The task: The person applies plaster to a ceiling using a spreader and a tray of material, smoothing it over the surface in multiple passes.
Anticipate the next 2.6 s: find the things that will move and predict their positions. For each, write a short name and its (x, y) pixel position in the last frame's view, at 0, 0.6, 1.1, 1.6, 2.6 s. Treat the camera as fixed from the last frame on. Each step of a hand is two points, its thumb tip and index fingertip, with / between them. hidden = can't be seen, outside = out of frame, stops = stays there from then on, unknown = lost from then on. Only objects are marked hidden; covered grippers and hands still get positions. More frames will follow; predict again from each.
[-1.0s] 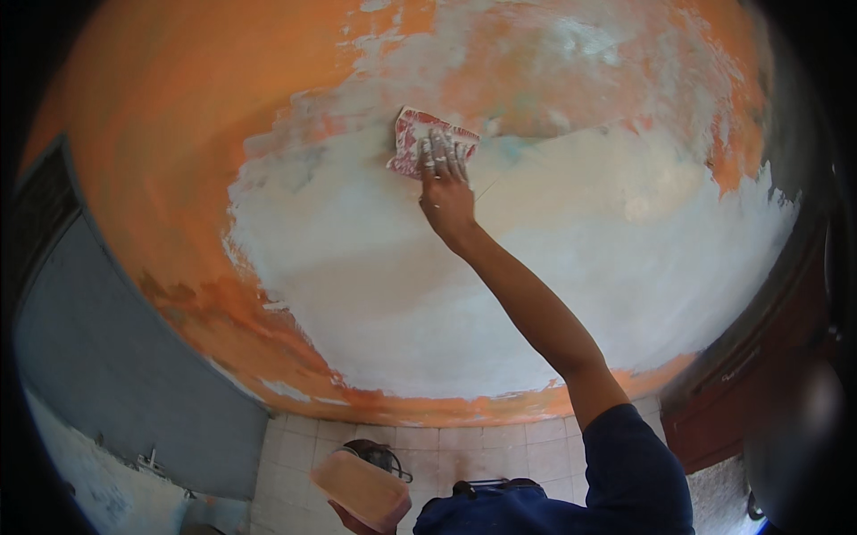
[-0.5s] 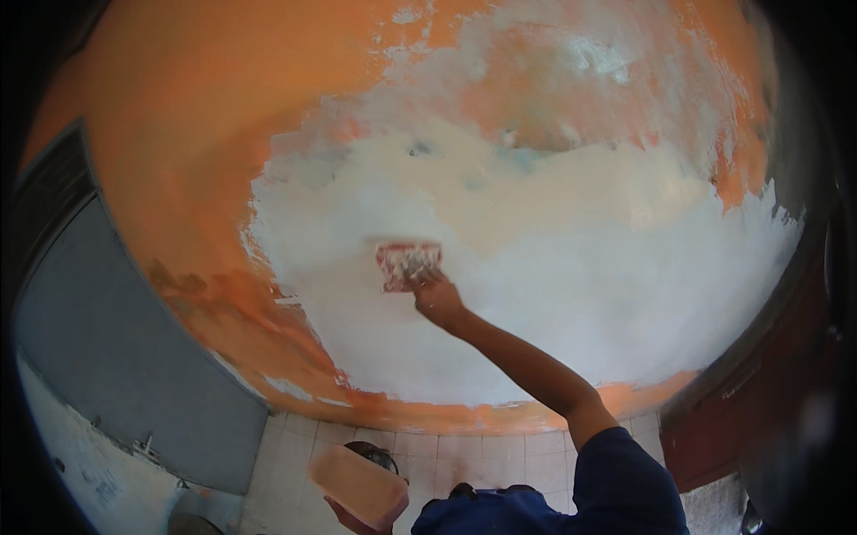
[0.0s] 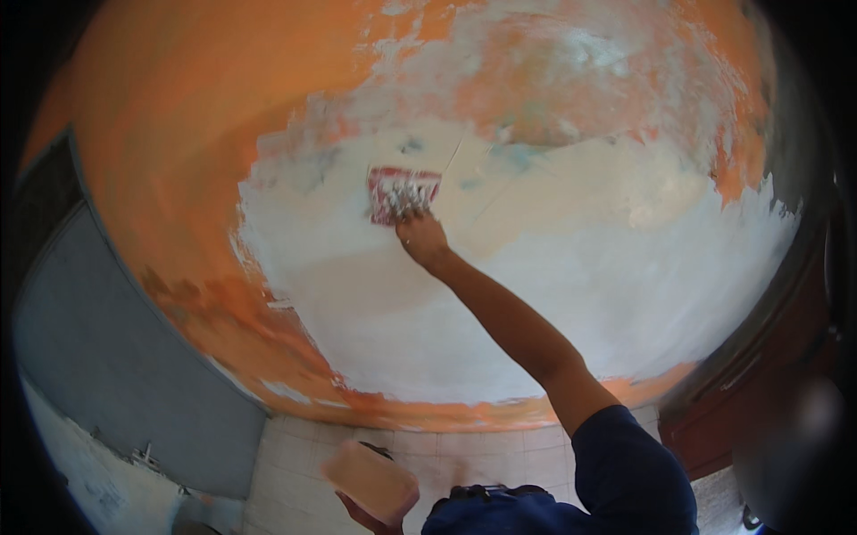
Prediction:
red and white plaster spreader: (403, 194) (429, 153) (467, 152) (441, 219) (481, 157)
right hand: (402, 224)/(393, 204) (424, 190)/(418, 162) (473, 195)/(466, 157) (453, 252)/(439, 221) (483, 200)/(471, 171)

